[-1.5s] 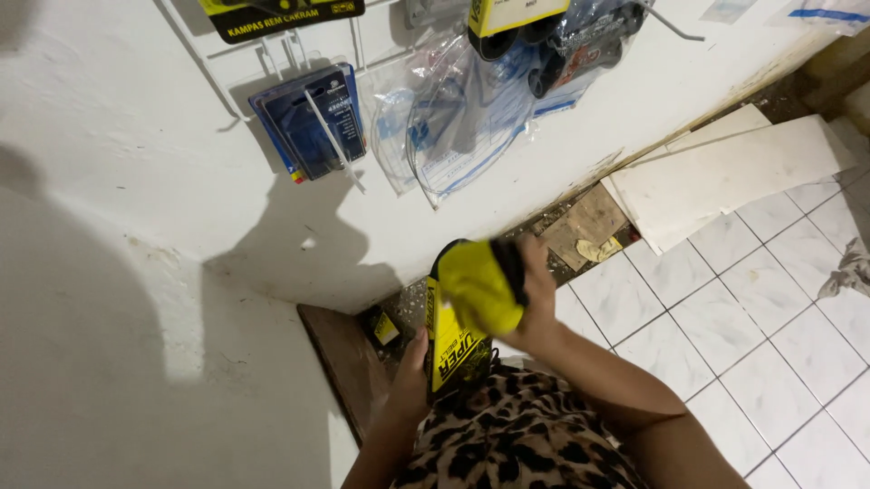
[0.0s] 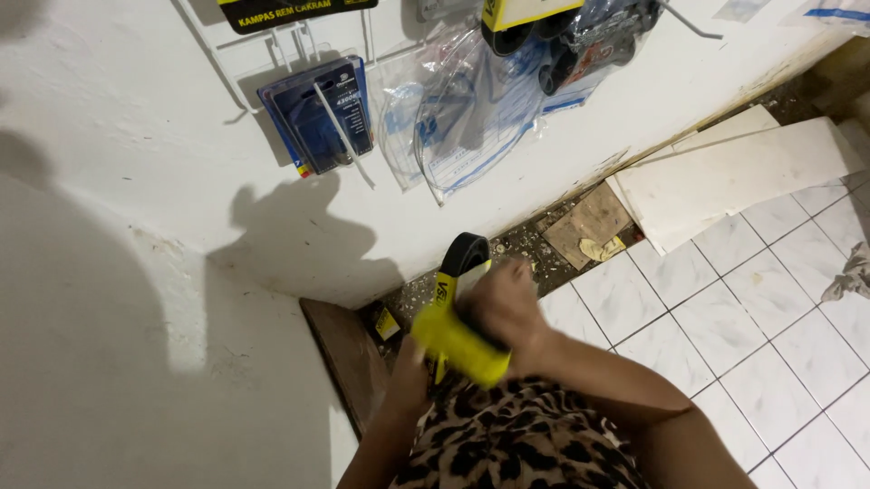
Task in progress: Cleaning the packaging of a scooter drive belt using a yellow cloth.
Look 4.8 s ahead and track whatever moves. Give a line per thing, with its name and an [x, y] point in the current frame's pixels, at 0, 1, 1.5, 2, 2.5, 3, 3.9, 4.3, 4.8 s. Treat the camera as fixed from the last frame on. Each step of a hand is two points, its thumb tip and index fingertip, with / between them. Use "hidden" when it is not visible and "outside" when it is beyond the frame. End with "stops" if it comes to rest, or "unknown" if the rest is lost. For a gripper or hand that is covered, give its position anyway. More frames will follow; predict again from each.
scooter drive belt in yellow and black sleeve: [451, 299] [436, 301] [419, 300] [416, 298] [413, 305] [444, 319] [374, 324] [383, 324] [395, 324]
yellow cloth with black part: [462, 342] [451, 400] [448, 400] [453, 392] [464, 369] [493, 291] [456, 404] [458, 400] [471, 410]
left hand: [421, 334]/[440, 328] [397, 312]/[414, 329] [371, 320]/[408, 315] [375, 315]/[403, 311] [368, 314]/[401, 301] [408, 325]/[429, 318] [332, 351]/[375, 291] [349, 360]/[376, 303] [352, 345]/[393, 296]
right hand: [442, 334]/[451, 317] [438, 367]/[434, 370] [452, 407]/[429, 372] [449, 394]/[432, 365] [448, 367]/[446, 343] [479, 308]/[493, 275] [446, 406]/[445, 381] [444, 411]/[447, 380] [475, 421]/[458, 392]

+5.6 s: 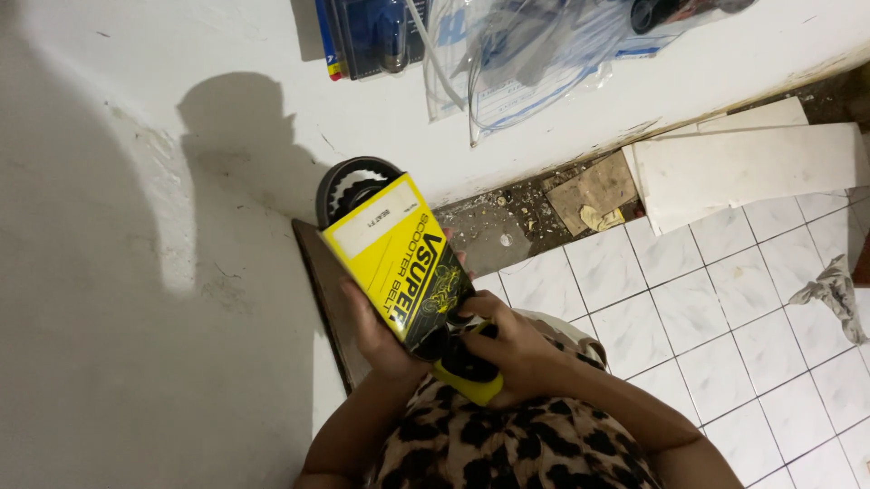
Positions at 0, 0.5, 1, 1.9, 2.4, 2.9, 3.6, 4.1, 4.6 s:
scooter drive belt in yellow and black sleeve: [397, 261] [408, 256] [387, 267] [409, 273] [409, 271] [406, 271] [403, 264] [426, 263] [421, 263]
yellow cloth with black part: [469, 367] [484, 368] [487, 345] [489, 336] hidden hidden hidden hidden [482, 352]
left hand: [342, 280]/[400, 221] [350, 258]/[423, 222] [321, 303]/[406, 222] [376, 304]/[433, 244] [363, 299]/[426, 244] [369, 300]/[422, 246] [380, 287]/[415, 238] [406, 277]/[444, 245] [433, 305]/[445, 263]
right hand: [481, 392]/[464, 344] [486, 338]/[466, 321] [468, 381]/[480, 322] [461, 366]/[478, 321] [458, 361]/[476, 328] [457, 353]/[475, 323] [450, 355]/[466, 326] [482, 343]/[480, 329] [483, 342]/[488, 296]

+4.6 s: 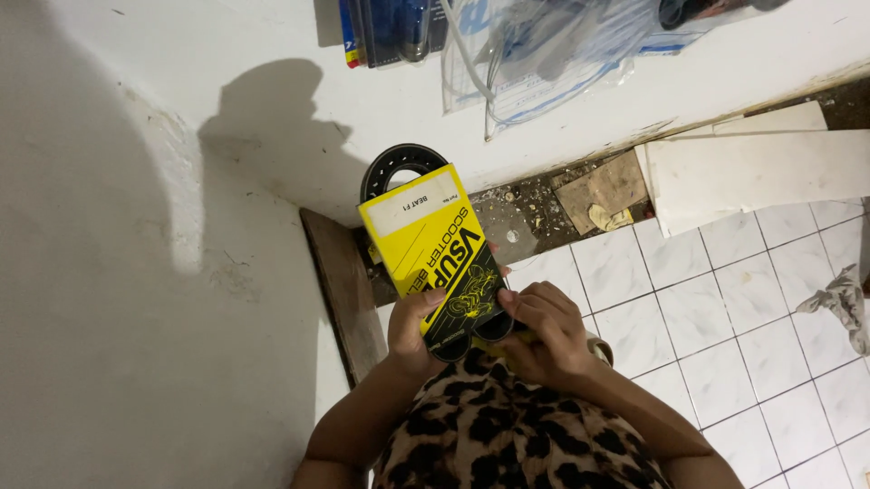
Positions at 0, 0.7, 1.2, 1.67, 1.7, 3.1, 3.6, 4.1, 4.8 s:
scooter drive belt in yellow and black sleeve: [432, 255] [425, 253] [417, 262] [427, 276] [425, 280] [418, 307] [435, 297] [413, 335] [415, 291]
yellow cloth with black part: [492, 348] [483, 341] [498, 322] [490, 388] [489, 387] [492, 409] [507, 395] [497, 396] [487, 398]
left hand: [442, 299]/[455, 257] [410, 291]/[461, 230] [438, 304]/[438, 226] [432, 312]/[482, 264] [426, 309]/[489, 261] [431, 364]/[442, 309] [431, 358]/[426, 346] [418, 394]/[439, 371] [391, 331]/[442, 246]
right hand: [493, 337]/[500, 292] [480, 329]/[482, 311] [471, 315]/[495, 314] [505, 337]/[490, 350] [502, 335]/[491, 353] [481, 384]/[462, 311] [514, 356]/[477, 337] [511, 380]/[482, 358] [483, 372]/[465, 333]

